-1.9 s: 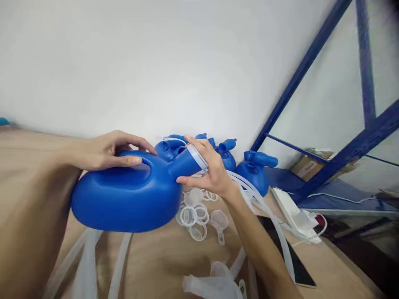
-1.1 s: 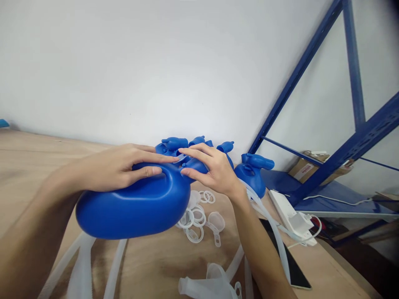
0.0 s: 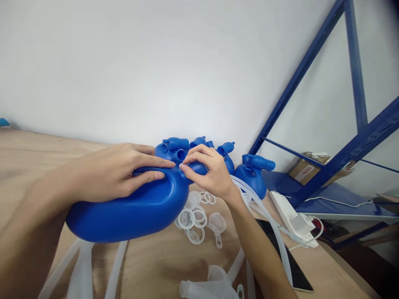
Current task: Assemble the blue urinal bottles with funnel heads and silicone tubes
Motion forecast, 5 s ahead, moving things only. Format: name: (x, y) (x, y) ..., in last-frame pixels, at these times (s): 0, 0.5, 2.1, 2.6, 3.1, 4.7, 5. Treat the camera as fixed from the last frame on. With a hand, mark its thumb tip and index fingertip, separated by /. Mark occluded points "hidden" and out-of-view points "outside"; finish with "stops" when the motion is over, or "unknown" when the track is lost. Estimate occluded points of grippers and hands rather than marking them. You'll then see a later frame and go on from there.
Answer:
blue urinal bottle: (131, 208) (126, 208) (123, 208) (113, 163) (107, 140) hidden (112, 115)
translucent silicone tube with cap: (264, 211) (260, 210) (265, 214) (213, 152) (216, 180) (229, 186) (238, 164)
left hand: (164, 174)/(176, 168) (163, 172)/(174, 169) (156, 169)/(169, 167) unknown
right hand: (180, 165)/(184, 168) (178, 168)/(184, 167) (184, 167)/(178, 162) (203, 159)/(204, 142) (210, 188)/(209, 184) (218, 235)/(223, 234) (222, 188)/(225, 193)

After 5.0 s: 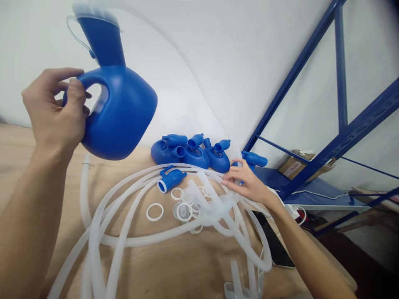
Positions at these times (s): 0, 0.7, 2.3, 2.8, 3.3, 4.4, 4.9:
blue urinal bottle: (116, 111) (95, 160) (114, 165) (116, 165) (118, 161) stops
blue funnel head: (172, 179) (172, 179) (172, 179) (172, 179) (172, 179) hidden (158, 143)
translucent silicone tube with cap: (236, 159) (248, 146) (222, 165) (227, 170) (224, 128) (267, 188) (268, 187)
left hand: (80, 83)/(84, 72) (108, 134)/(112, 131) (127, 149)/(124, 144) (131, 149)/(128, 145) (178, 157)/(176, 167) unknown
right hand: (221, 181)/(223, 186) (249, 137)/(244, 144) (208, 190)/(194, 192) (214, 185)/(222, 179) (233, 124)/(227, 134) (200, 158)/(189, 155) (208, 148)/(199, 143)

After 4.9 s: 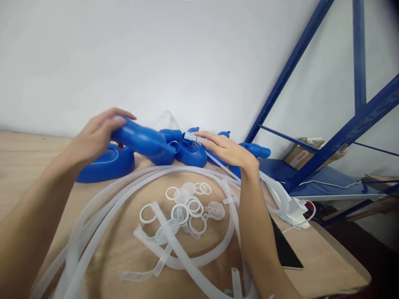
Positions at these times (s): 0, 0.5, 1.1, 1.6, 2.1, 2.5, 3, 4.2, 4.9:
blue funnel head: (143, 140) (137, 126) (145, 130) (154, 131) (140, 125) (151, 133) (162, 149) (127, 125) (159, 134)
translucent silicone tube with cap: (269, 183) (266, 188) (261, 183) (274, 186) (279, 189) (275, 177) (271, 166) (268, 170) (293, 173)
left hand: (127, 121)/(136, 123) (122, 101)/(125, 109) (165, 146)/(131, 111) (169, 152)/(150, 117) (147, 125)/(126, 107) (158, 136)/(133, 116) (176, 172)/(153, 172) (132, 119)/(106, 109) (153, 130)/(136, 98)
right hand: (200, 141)/(190, 137) (193, 136)/(188, 140) (203, 115)/(201, 143) (202, 125)/(201, 148) (195, 139)/(184, 131) (199, 113)/(206, 147) (190, 121)/(203, 151) (180, 139)/(176, 123) (186, 154)/(185, 122)

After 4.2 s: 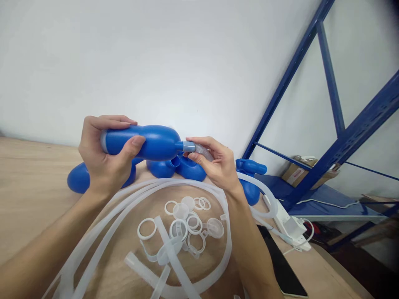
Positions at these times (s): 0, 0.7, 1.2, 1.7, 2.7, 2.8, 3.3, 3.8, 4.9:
blue funnel head: (145, 143) (169, 150) (203, 160) (201, 158) (198, 161) (198, 161) (197, 163) (198, 162) (184, 153)
translucent silicone tube with cap: (262, 186) (283, 190) (305, 198) stops
translucent lid with strap: (181, 212) (181, 212) (181, 212) (181, 212) (173, 199) (169, 199) (164, 162) (169, 179) (166, 149)
small white gasket ring: hidden hidden hidden hidden (177, 211) (171, 215) (172, 171) (174, 220) (174, 220)
left hand: (147, 137)/(127, 128) (163, 146)/(149, 119) (174, 177)/(173, 174) (171, 209)/(177, 204) (183, 196)/(177, 188) (179, 194)/(176, 186) (168, 153)/(162, 155) (169, 178)/(174, 178) (171, 157)/(170, 126)
right hand: (186, 155)/(183, 141) (189, 168)/(189, 140) (197, 172)/(198, 150) (198, 170)/(198, 149) (195, 173)/(194, 151) (195, 174)/(194, 152) (194, 176)/(193, 153) (195, 175)/(194, 152) (172, 166)/(182, 139)

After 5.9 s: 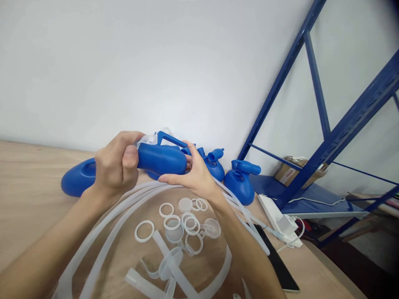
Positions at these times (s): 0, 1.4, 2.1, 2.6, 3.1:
blue funnel head: (160, 159) (174, 175) (175, 179) (155, 158) (91, 122)
translucent silicone tube with cap: (246, 214) (246, 214) (246, 214) (246, 214) (237, 160)
translucent lid with strap: (141, 143) (156, 171) (140, 155) (130, 145) (54, 133)
left hand: (132, 144)/(144, 137) (170, 163)/(175, 162) (173, 169)/(175, 170) (153, 150)/(147, 148) (65, 104)/(64, 94)
right hand: (156, 180)/(176, 140) (174, 153)/(171, 155) (178, 158)/(186, 163) (165, 165)/(170, 138) (233, 161)/(225, 158)

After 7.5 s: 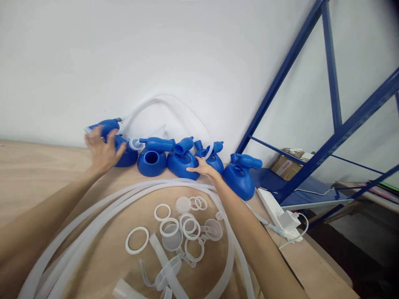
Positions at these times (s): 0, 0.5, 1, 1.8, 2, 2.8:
blue urinal bottle: (123, 153) (93, 146) (71, 146) stops
blue funnel head: (105, 128) (58, 121) stops
translucent lid with strap: (89, 131) (37, 123) stops
large white gasket ring: (137, 240) (137, 240) (137, 240) (138, 240) (139, 237) (142, 159)
left hand: (125, 142)/(114, 130) (120, 145)/(114, 134) (127, 150)/(111, 139) (131, 265)/(145, 240) (134, 255)/(144, 239) (146, 161)/(145, 148)

